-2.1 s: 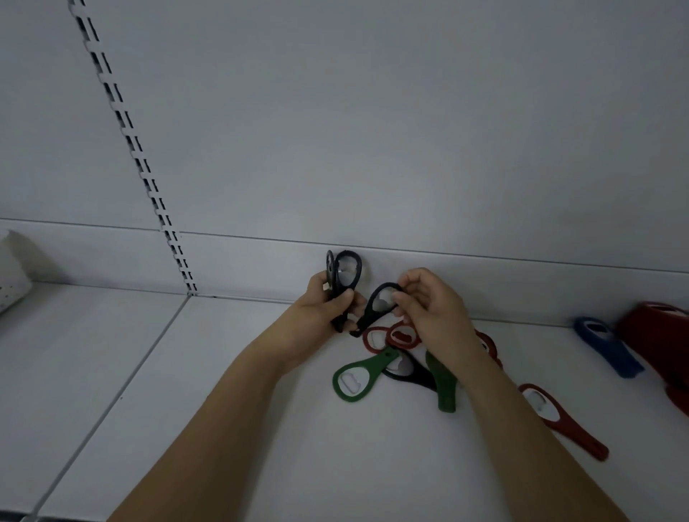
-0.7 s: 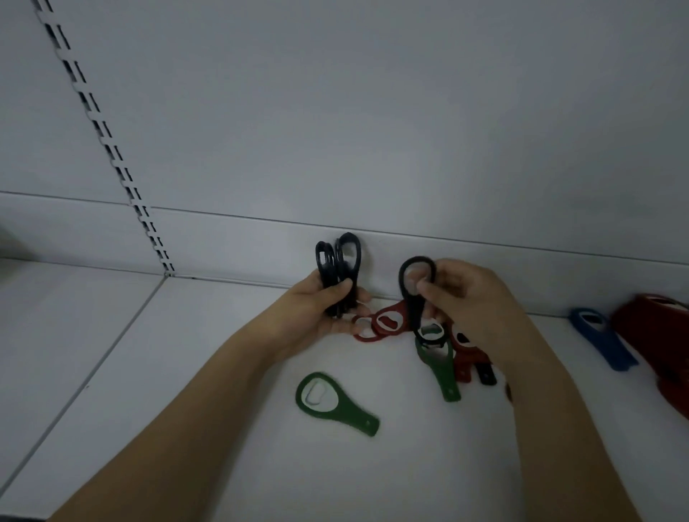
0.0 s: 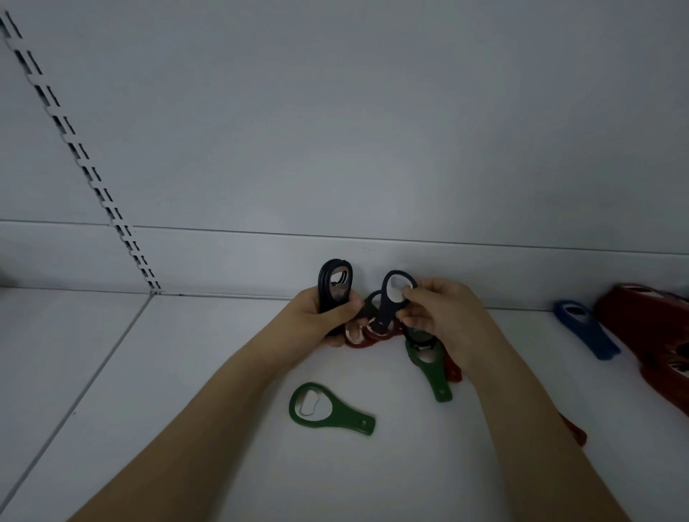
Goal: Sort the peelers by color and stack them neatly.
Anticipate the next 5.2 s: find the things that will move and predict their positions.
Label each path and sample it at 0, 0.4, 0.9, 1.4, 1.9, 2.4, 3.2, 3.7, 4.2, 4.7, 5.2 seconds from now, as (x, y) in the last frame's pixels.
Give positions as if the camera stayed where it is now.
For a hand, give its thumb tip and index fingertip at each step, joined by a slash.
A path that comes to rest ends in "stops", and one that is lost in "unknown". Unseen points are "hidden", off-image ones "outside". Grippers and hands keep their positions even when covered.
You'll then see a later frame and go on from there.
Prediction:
stack of black bottle openers: (335, 293) (338, 290) (349, 313) (337, 300) (332, 284) (363, 299) (343, 287) (343, 292) (343, 297) (352, 301) (353, 307)
black bottle opener: (393, 298) (385, 286) (378, 303) hidden hidden hidden hidden hidden hidden hidden hidden
black bottle opener: hidden hidden hidden (415, 322) (424, 288) hidden hidden hidden hidden hidden hidden
black bottle opener: hidden hidden hidden hidden (418, 310) (418, 310) (418, 310) (407, 286) hidden hidden hidden
black bottle opener: (478, 373) (478, 373) (478, 373) (478, 373) (478, 373) (478, 373) (478, 373) (478, 373) (478, 373) (478, 373) (462, 309)
left hand: (359, 302)/(365, 311) (361, 297)/(371, 301) (372, 321)/(379, 326) (359, 306)/(369, 298) (354, 301)/(357, 280) (370, 320)/(368, 295) (364, 301)/(360, 309) (370, 301)/(379, 300) (370, 311)/(376, 305) (373, 317)/(379, 308) (382, 328)/(395, 314)
right hand: (401, 288)/(401, 292) (389, 285)/(388, 277) (376, 289)/(363, 259) (423, 285)/(422, 284) (423, 278)/(426, 287) (396, 265)/(386, 306) (418, 311)/(425, 302) (405, 273)/(408, 270) (457, 310)/(467, 305) (438, 341)/(463, 331) (468, 263)/(458, 270)

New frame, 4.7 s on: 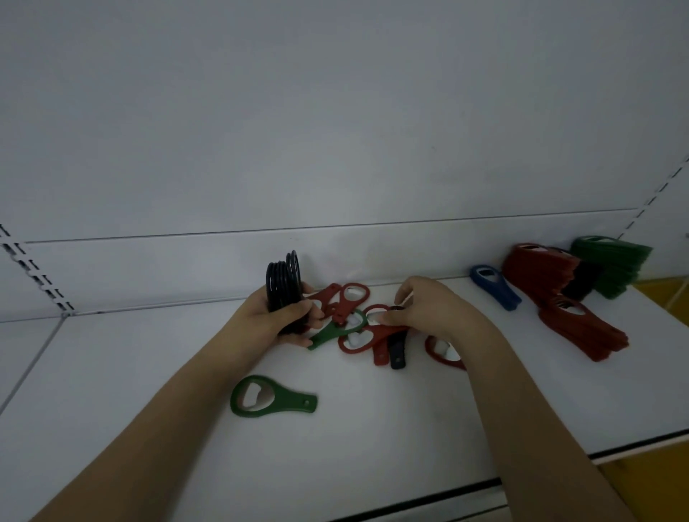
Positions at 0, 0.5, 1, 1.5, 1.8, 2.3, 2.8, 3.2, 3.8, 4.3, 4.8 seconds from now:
stack of black bottle openers: (285, 291) (284, 296) (297, 309) (298, 295) (300, 292) (379, 272) outside (647, 241) (633, 314) (630, 316) (619, 313)
black bottle opener: (397, 344) (379, 280) (308, 276) hidden hidden hidden hidden hidden hidden hidden hidden
left hand: (308, 303)/(313, 294) (314, 310)/(327, 296) (329, 317)/(337, 305) (330, 336)/(339, 312) (331, 326)/(339, 321) (359, 331)/(367, 314) (472, 315)/(483, 309) (466, 309)/(477, 297) (468, 309)/(480, 294) (470, 310)/(479, 294) (444, 305)/(449, 292)
right hand: (371, 317)/(394, 304) (384, 239)/(376, 247) (299, 282)/(302, 248) (269, 331)/(289, 238) (277, 301)/(285, 263) (352, 282)/(361, 260) (642, 305)/(666, 303) (608, 260)/(631, 239) (602, 329)/(619, 313) (593, 321)/(623, 313) (470, 338)/(479, 315)

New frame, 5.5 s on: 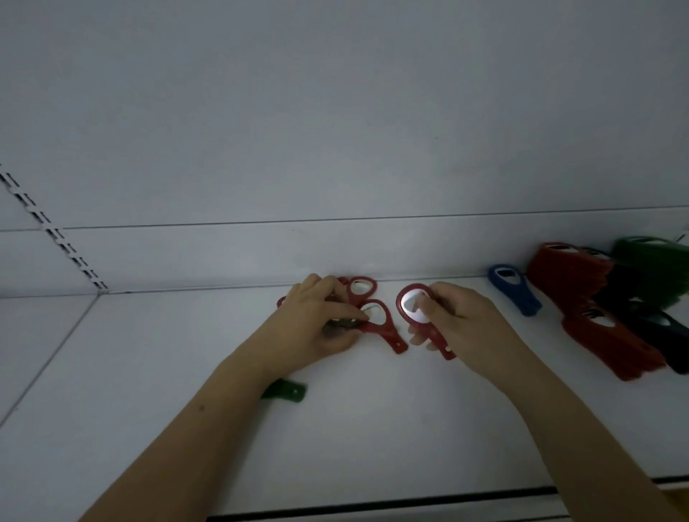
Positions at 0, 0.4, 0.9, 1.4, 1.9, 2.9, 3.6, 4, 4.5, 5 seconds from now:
red bottle opener: (424, 317) (413, 269) (401, 269) (370, 290) (335, 287) hidden hidden hidden hidden hidden
stack of red bottle openers: hidden (368, 289) (355, 282) (351, 313) (315, 278) (325, 294) (285, 283) (280, 280) (250, 260) (228, 292)
red bottle opener: (382, 324) (382, 324) (382, 324) (382, 324) (377, 322) (329, 282) hidden hidden hidden hidden
red bottle opener: hidden hidden hidden hidden (357, 293) (357, 293) (347, 302) (359, 280) (265, 255) hidden
pair of red bottle openers: hidden hidden hidden hidden hidden hidden (303, 287) (303, 287) (303, 287) (283, 302)
left hand: (361, 334)/(368, 313) (354, 285)/(367, 275) (345, 274)/(354, 276) (351, 283)/(363, 289) (319, 294)/(326, 277) (336, 293)/(351, 289) (299, 262)/(303, 276) (295, 255)/(306, 274) (255, 241)/(273, 249) (247, 292)/(255, 282)
right hand: (417, 293)/(411, 310) (421, 242)/(404, 254) (406, 268)/(390, 262) (377, 296)/(389, 294) (380, 331)/(398, 323) (330, 255)/(335, 253) (355, 300)/(354, 288) (364, 283)/(374, 283) (335, 274)/(339, 276) (316, 301)/(317, 287)

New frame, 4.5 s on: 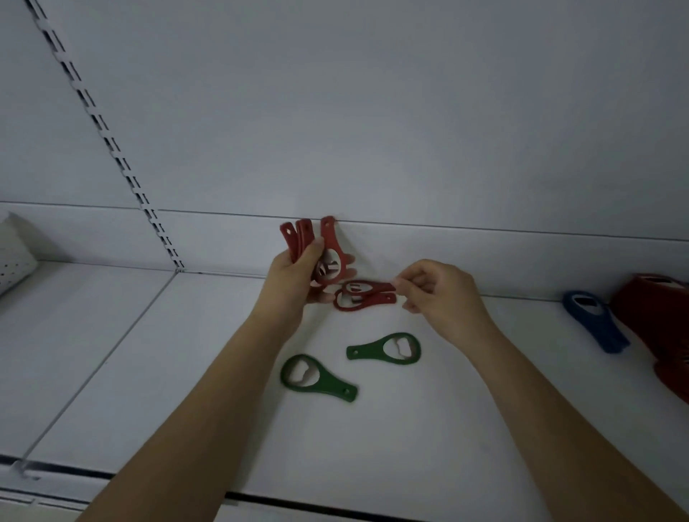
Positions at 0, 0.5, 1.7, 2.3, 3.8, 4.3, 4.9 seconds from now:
stack of red bottle openers: (315, 256) (293, 284) (338, 290) (364, 294) outside outside outside
left hand: (323, 238)/(339, 247) (310, 286)/(317, 278) (356, 315)/(363, 301) (370, 313)/(364, 288) (557, 367)/(547, 348) (555, 373)/(553, 346) (554, 371)/(551, 346)
right hand: (395, 280)/(400, 283) (372, 304)/(374, 291) (339, 288)/(341, 236) (379, 304)/(379, 292) outside outside outside

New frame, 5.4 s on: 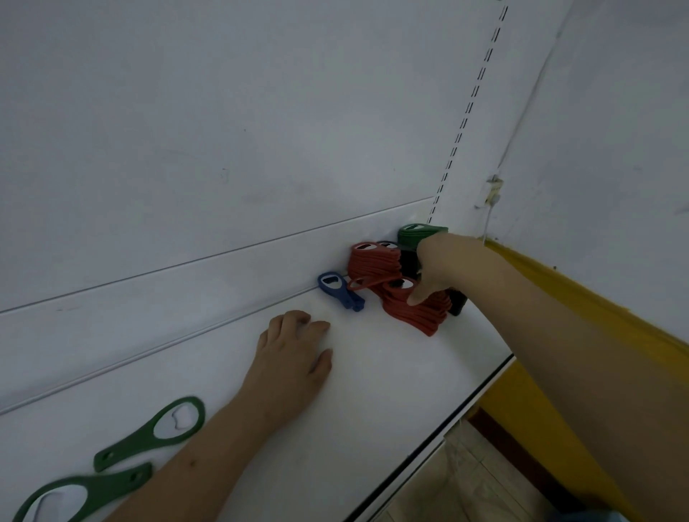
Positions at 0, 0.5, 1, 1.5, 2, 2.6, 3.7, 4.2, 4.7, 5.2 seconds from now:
left hand: (328, 351)/(325, 325) (329, 350)/(326, 323) (328, 351)/(325, 326) (329, 351)/(324, 326) (330, 351)/(326, 323) (211, 354)/(222, 329) unknown
right hand: (405, 304)/(424, 271) (364, 275)/(362, 271) (405, 266)/(403, 260) (395, 283)/(414, 273) (394, 294)/(411, 271) (115, 174)/(112, 155) unknown

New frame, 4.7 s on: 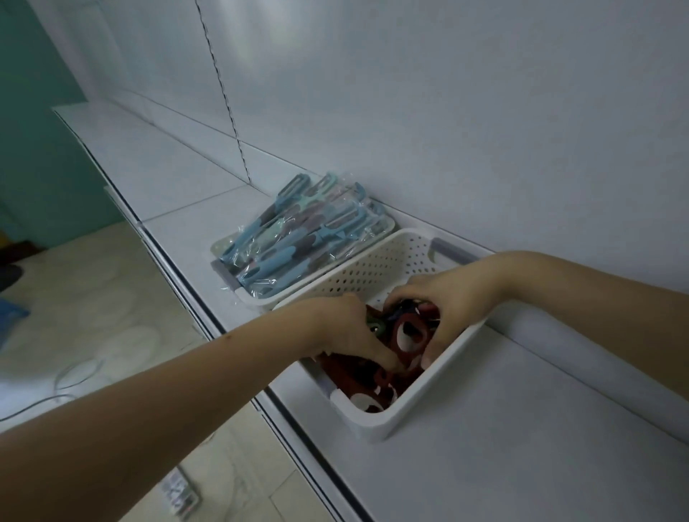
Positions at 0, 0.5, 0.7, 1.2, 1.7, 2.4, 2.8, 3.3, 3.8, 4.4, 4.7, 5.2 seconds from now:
bunch of mixed-color bottle openers: (398, 339) (407, 332) (403, 323) (484, 242) outside outside outside outside outside stops
left hand: (402, 364)/(365, 333) (399, 357)/(393, 323) (400, 341)/(392, 303) (480, 269)/(469, 225) outside outside outside outside outside unknown
right hand: (418, 359)/(379, 310) (420, 344)/(394, 312) (420, 333)/(396, 305) (506, 262)/(479, 220) outside unknown

